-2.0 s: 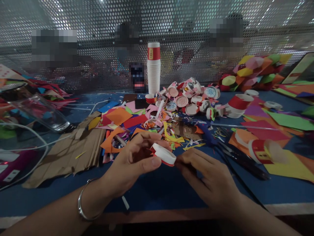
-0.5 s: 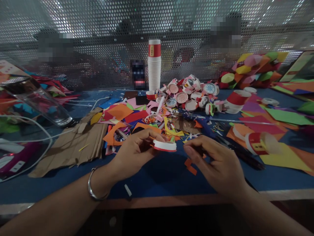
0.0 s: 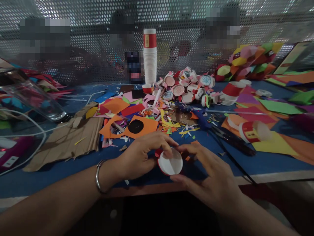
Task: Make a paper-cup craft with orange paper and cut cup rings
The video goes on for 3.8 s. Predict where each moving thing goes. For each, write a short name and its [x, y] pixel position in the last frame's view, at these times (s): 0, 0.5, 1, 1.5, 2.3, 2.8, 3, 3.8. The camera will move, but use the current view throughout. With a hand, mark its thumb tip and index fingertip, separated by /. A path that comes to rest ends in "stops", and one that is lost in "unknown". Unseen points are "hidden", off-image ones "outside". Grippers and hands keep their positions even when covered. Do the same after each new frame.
left hand: [164, 154]/[170, 159] [156, 146]/[157, 139] [167, 177]/[163, 159] [166, 175]/[163, 160] [167, 172]/[164, 161] [152, 144]/[152, 143] [154, 152]/[158, 148] [155, 150]/[160, 151]
right hand: [170, 172]/[177, 152] [164, 172]/[174, 158] [179, 181]/[180, 177] [186, 182]/[182, 182] [188, 176]/[181, 179] [185, 174]/[177, 176] [185, 175]/[177, 176] [183, 176]/[174, 170]

